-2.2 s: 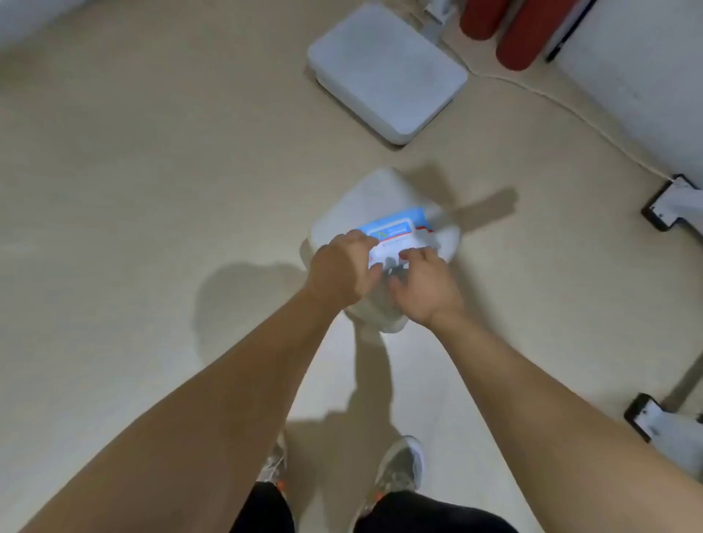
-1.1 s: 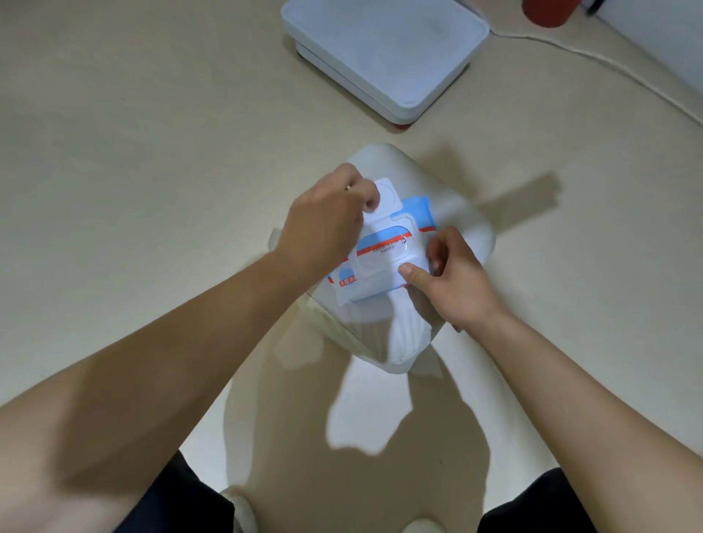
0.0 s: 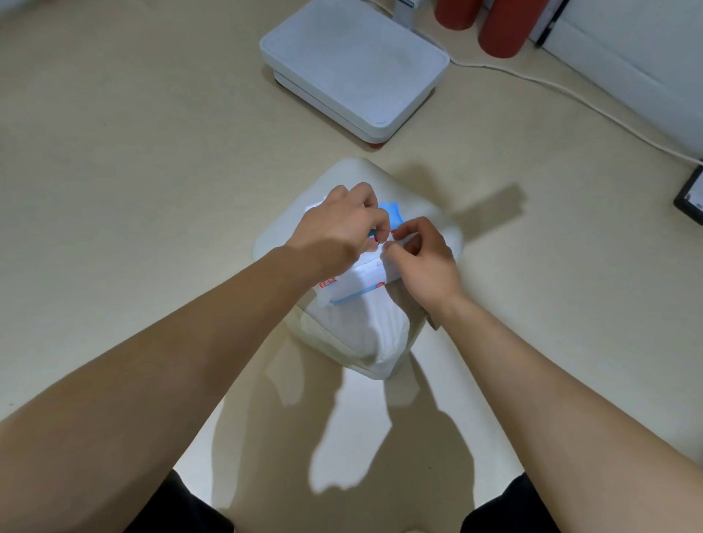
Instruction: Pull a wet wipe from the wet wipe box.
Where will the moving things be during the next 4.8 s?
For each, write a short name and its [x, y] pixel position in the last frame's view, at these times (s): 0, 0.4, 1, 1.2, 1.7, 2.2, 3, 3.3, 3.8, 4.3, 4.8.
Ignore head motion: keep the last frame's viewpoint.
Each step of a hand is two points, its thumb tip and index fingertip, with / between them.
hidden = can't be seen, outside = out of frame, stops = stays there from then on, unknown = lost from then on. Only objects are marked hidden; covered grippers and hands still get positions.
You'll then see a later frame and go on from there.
blue and white wet wipe pack: [362, 262] [372, 258] [362, 264] [346, 271] [296, 286] [277, 282] [290, 280] [296, 279] [301, 280] [326, 272] [333, 269]
white wet wipe: hidden hidden hidden hidden hidden hidden hidden [366, 231] [375, 234] [429, 198] [414, 280]
left hand: [375, 237]/[380, 237] [373, 231]/[376, 233] [345, 239]/[355, 240] [317, 253]/[327, 263] [316, 246]/[318, 254] [318, 244]/[320, 252] [359, 268]/[345, 235] [361, 272]/[348, 233] [373, 261]/[362, 231] [367, 262]/[356, 229] [359, 271]/[368, 251]
right hand: [388, 240]/[396, 236] [388, 240]/[397, 236] [387, 242]/[395, 239] [386, 242]/[395, 236] [356, 242]/[360, 246] [367, 247]/[371, 242] [362, 241]/[368, 241] [377, 228]/[381, 234] [396, 204]/[389, 209] [448, 176]/[442, 177] [403, 266]/[364, 245]

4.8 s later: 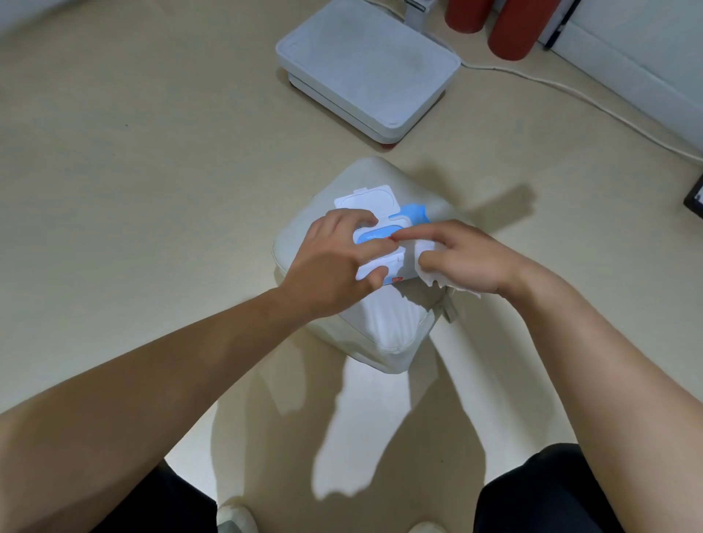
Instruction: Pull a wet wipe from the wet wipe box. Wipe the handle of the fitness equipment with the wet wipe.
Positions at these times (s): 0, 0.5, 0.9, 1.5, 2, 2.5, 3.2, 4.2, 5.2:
blue and white wet wipe pack: [387, 245] [388, 249] [391, 248] [395, 213] stops
white wet wipe: [434, 273] [466, 272] [425, 271] [434, 248] hidden hidden hidden hidden hidden
left hand: [379, 264]/[387, 245] [377, 218]/[384, 200] [385, 260]/[384, 249] [390, 194]/[400, 211] unknown
right hand: [424, 259]/[386, 239] [442, 253]/[414, 255] [396, 247]/[410, 248] [439, 194]/[427, 197] unknown

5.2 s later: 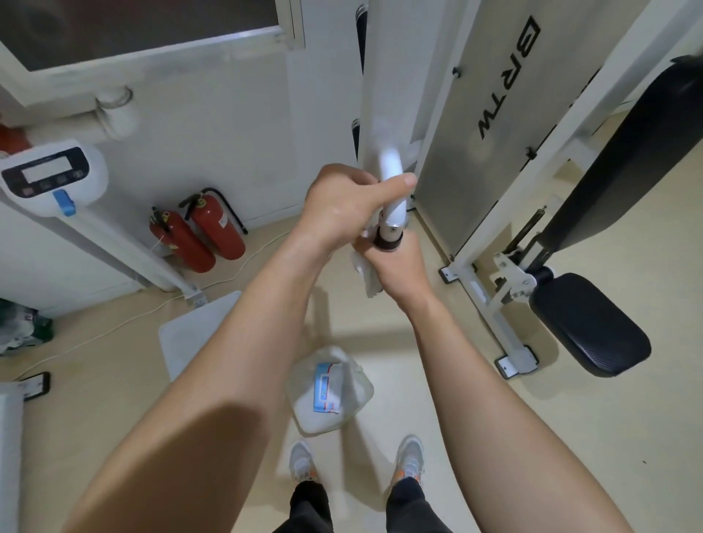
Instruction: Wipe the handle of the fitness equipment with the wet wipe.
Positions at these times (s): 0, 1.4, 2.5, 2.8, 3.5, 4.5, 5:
white wet wipe: [369, 271] [369, 289] [379, 268] [366, 271] [382, 240] [374, 257] [318, 317]
left hand: [413, 175]/[367, 210] [428, 177]/[357, 183] [420, 182]/[382, 204] [414, 176]/[367, 195] [423, 177]/[380, 202] [422, 173]/[370, 194] [375, 186]/[365, 214]
right hand: [355, 241]/[366, 258] [364, 266]/[381, 282] [363, 263]/[373, 249] [360, 271]/[373, 281] [370, 250]/[384, 262] [364, 251]/[380, 271] [324, 283]/[322, 305]

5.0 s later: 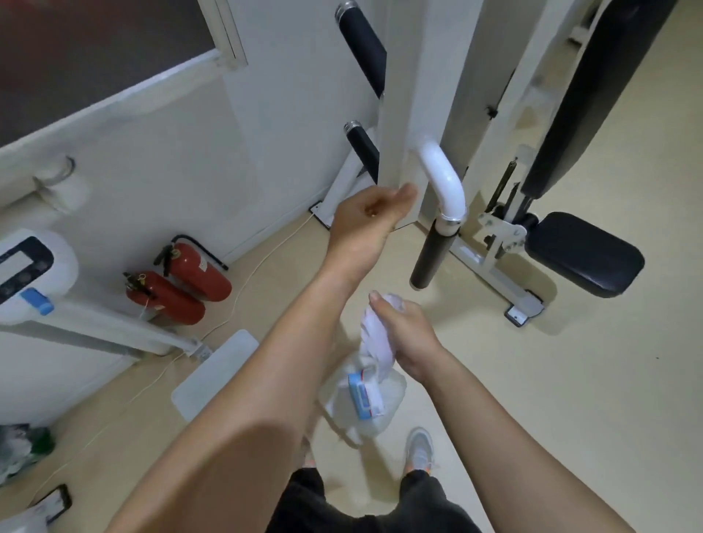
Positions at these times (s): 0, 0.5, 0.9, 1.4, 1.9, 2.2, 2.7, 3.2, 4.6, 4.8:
white wet wipe: [377, 334] [334, 246] [332, 102] [371, 92] [379, 97] [377, 110] [370, 74] [375, 72] [389, 104] [399, 87]
left hand: [412, 188]/[406, 219] [335, 215]/[329, 208] [343, 45]/[338, 29] [410, 78]/[420, 45] [356, 109]/[364, 91] [374, 95]/[358, 79] [358, 70]/[348, 55] [347, 77]/[345, 57] [391, 84]/[388, 67] [375, 94]/[379, 84]
right hand: [369, 298]/[378, 321] [334, 240]/[319, 214] [329, 160]/[317, 141] [349, 147]/[332, 138] [350, 66]/[440, 64] [372, 45]/[436, 56] [368, 33]/[438, 61] [380, 43]/[443, 63] [397, 52]/[459, 63] [400, 47]/[465, 58]

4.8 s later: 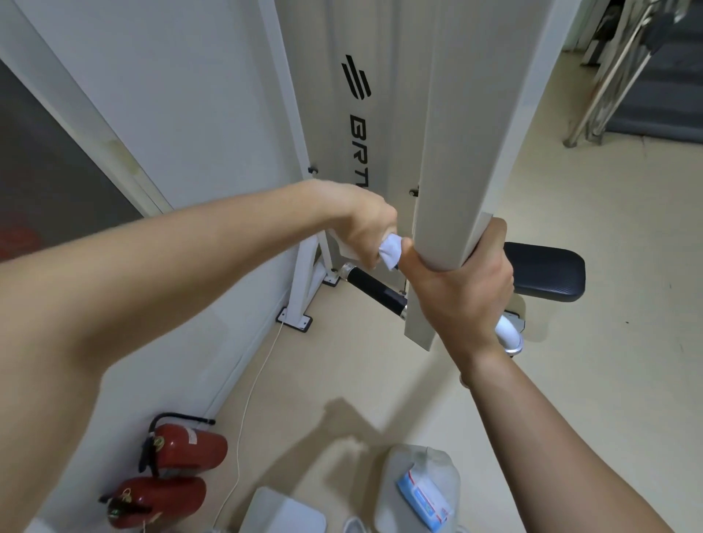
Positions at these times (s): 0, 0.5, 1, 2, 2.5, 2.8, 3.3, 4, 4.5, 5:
white wet wipe: [389, 249] [381, 238] [373, 258] [405, 278] [385, 246] [408, 275] [383, 255] [330, 323] [352, 316] [365, 307]
left hand: [371, 263]/[369, 251] [374, 201]/[367, 226] [370, 281]/[362, 269] [393, 246]/[394, 258] [352, 225]/[357, 231] [394, 260]/[394, 264] [350, 244]/[383, 234] [325, 326]/[319, 319] [335, 297]/[359, 292] [357, 301]/[368, 295]
right hand: [405, 244]/[465, 241] [408, 242]/[467, 244] [402, 253]/[465, 250] [410, 246]/[465, 242] [409, 243]/[468, 244] [409, 247]/[467, 246] [404, 252]/[466, 250] [401, 260]/[466, 250] [409, 278]/[453, 264] [417, 278]/[458, 263]

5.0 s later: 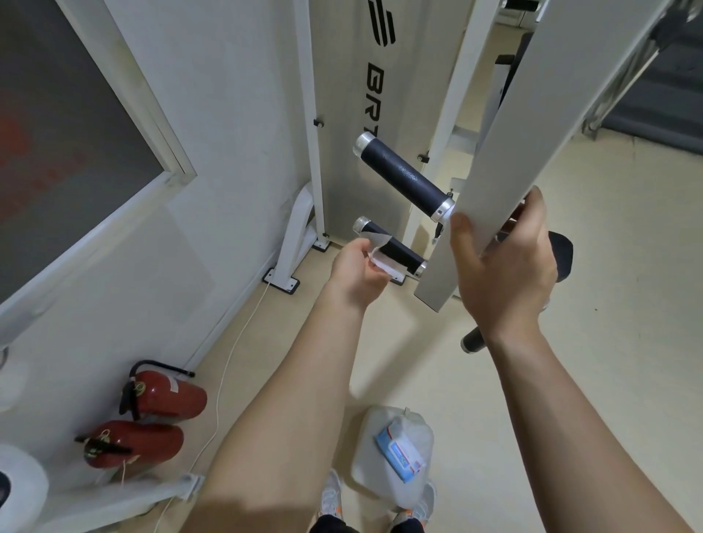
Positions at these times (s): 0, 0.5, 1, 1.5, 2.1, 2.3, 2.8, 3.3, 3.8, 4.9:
white wet wipe: [382, 255] [402, 233] [391, 230] [384, 231] [397, 235] [392, 239] [392, 241] [366, 239] [386, 246] [382, 247]
left hand: [374, 248]/[386, 243] [401, 243]/[391, 242] [389, 216]/[408, 231] [389, 207]/[385, 238] [421, 228]/[407, 246] [406, 227]/[402, 237] [415, 233]/[402, 248] [378, 223]/[363, 244] [413, 239]/[398, 252] [404, 235]/[398, 248]
right hand: [462, 213]/[503, 203] [471, 202]/[515, 190] [469, 204]/[520, 189] [466, 206]/[520, 192] [474, 203]/[529, 189] [468, 206]/[524, 191] [473, 207]/[527, 198] [444, 212]/[503, 198] [465, 212]/[516, 201] [460, 216]/[511, 204]

